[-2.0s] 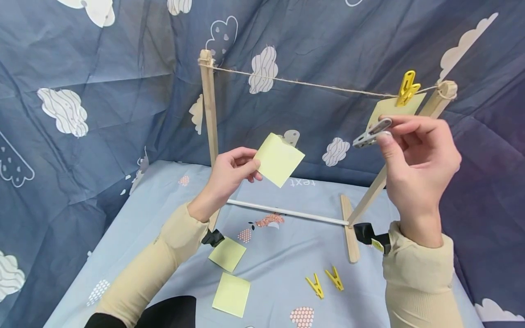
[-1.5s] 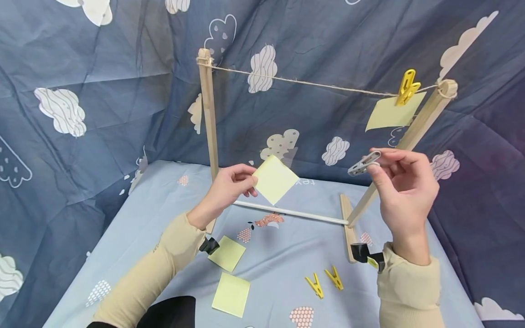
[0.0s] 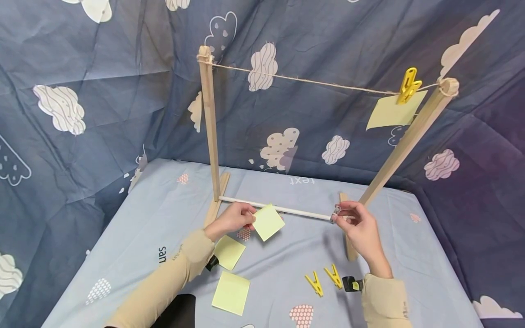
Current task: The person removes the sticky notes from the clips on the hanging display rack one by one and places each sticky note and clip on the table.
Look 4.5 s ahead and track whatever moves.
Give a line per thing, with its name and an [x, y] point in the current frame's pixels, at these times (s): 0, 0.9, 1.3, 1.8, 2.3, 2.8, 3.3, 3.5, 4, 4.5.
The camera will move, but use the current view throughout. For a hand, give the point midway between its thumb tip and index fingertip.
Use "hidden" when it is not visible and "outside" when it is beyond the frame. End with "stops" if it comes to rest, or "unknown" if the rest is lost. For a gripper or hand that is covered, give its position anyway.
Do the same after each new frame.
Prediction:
pale yellow sticky note: [267, 222] [268, 228] [265, 230] [264, 232] [264, 233] [272, 237] stops
gray clothespin: [336, 214] [327, 238] [322, 239] [318, 243] [318, 244] [322, 247] stops
left hand: [264, 217] [263, 224] [263, 226] [263, 225] [263, 224] [265, 215] [273, 182] [282, 170] [312, 148] [342, 138]
right hand: [344, 210] [333, 236] [327, 240] [323, 244] [323, 243] [331, 227] [370, 181] [395, 154] [425, 89] [422, 74]

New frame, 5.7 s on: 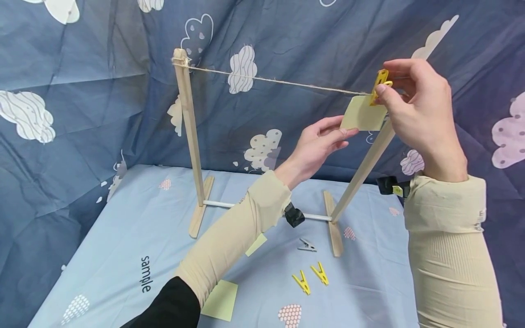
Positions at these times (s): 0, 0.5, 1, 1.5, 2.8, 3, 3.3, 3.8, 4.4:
pale yellow sticky note: [364, 114] [363, 116] [360, 117] [360, 118] [357, 124] [357, 125] [356, 125] [349, 127] [327, 147]
left hand: [358, 123] [356, 126] [351, 128] [350, 128] [345, 132] [344, 132] [343, 132] [337, 134] [314, 151]
right hand: [390, 75] [390, 75] [390, 79] [389, 75] [397, 65] [398, 65] [400, 63] [403, 64] [408, 78]

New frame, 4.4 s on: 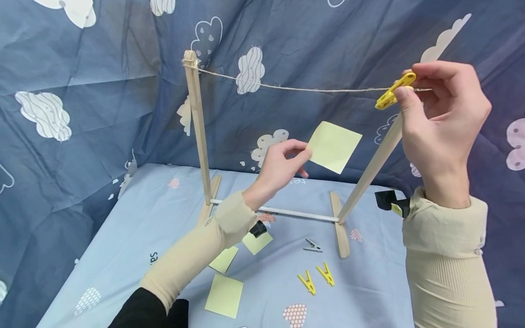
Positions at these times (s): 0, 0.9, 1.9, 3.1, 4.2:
pale yellow sticky note: [334, 147] [300, 186] [283, 236] [273, 282] [271, 286]
yellow clothespin: [395, 91] [384, 141] [363, 198] [333, 279] [328, 302]
left hand: [321, 151] [288, 186] [277, 230] [272, 270] [275, 271]
right hand: [416, 77] [407, 132] [381, 193] [336, 271] [324, 302]

